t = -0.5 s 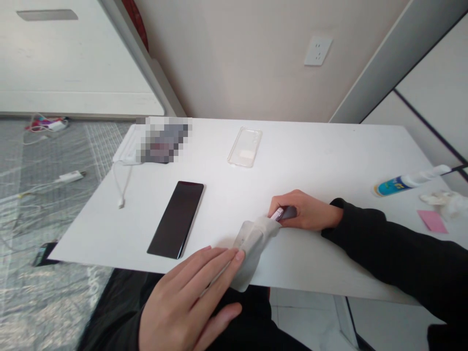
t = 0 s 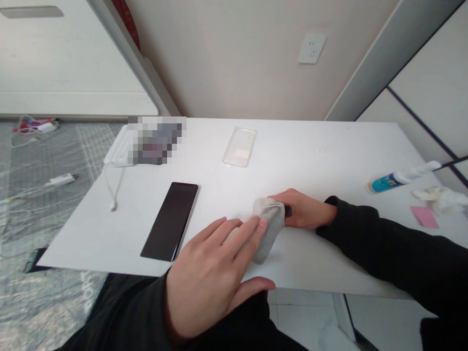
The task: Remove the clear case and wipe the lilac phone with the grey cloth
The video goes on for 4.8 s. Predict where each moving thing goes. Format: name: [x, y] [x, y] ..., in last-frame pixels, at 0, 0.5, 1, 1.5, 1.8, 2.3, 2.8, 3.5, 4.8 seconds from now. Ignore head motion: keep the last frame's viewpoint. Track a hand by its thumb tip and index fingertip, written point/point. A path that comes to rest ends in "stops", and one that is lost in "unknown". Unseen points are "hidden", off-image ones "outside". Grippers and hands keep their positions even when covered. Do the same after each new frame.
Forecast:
lilac phone: [287, 212] [288, 211] [262, 227] [264, 225] [269, 219] [275, 213] [277, 215] hidden hidden
grey cloth: [268, 226] [267, 225] [232, 258] [238, 254] [250, 241] [259, 240] [260, 238] [269, 230] [277, 225]
left hand: [273, 281]/[265, 225] [270, 268]/[270, 218] [204, 309]/[223, 286] [214, 303]/[230, 277] [242, 284]/[251, 250] [260, 252]/[266, 222] [242, 250]/[268, 215] [250, 238]/[250, 237] [253, 233]/[252, 234]

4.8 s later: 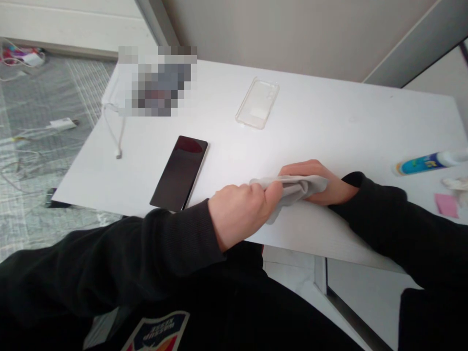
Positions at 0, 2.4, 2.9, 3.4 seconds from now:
grey cloth: [290, 192] hidden [300, 193] [284, 199]
right hand: [284, 192]/[287, 194] [255, 210]/[257, 211] [268, 213]/[254, 211] [270, 215]/[255, 212]

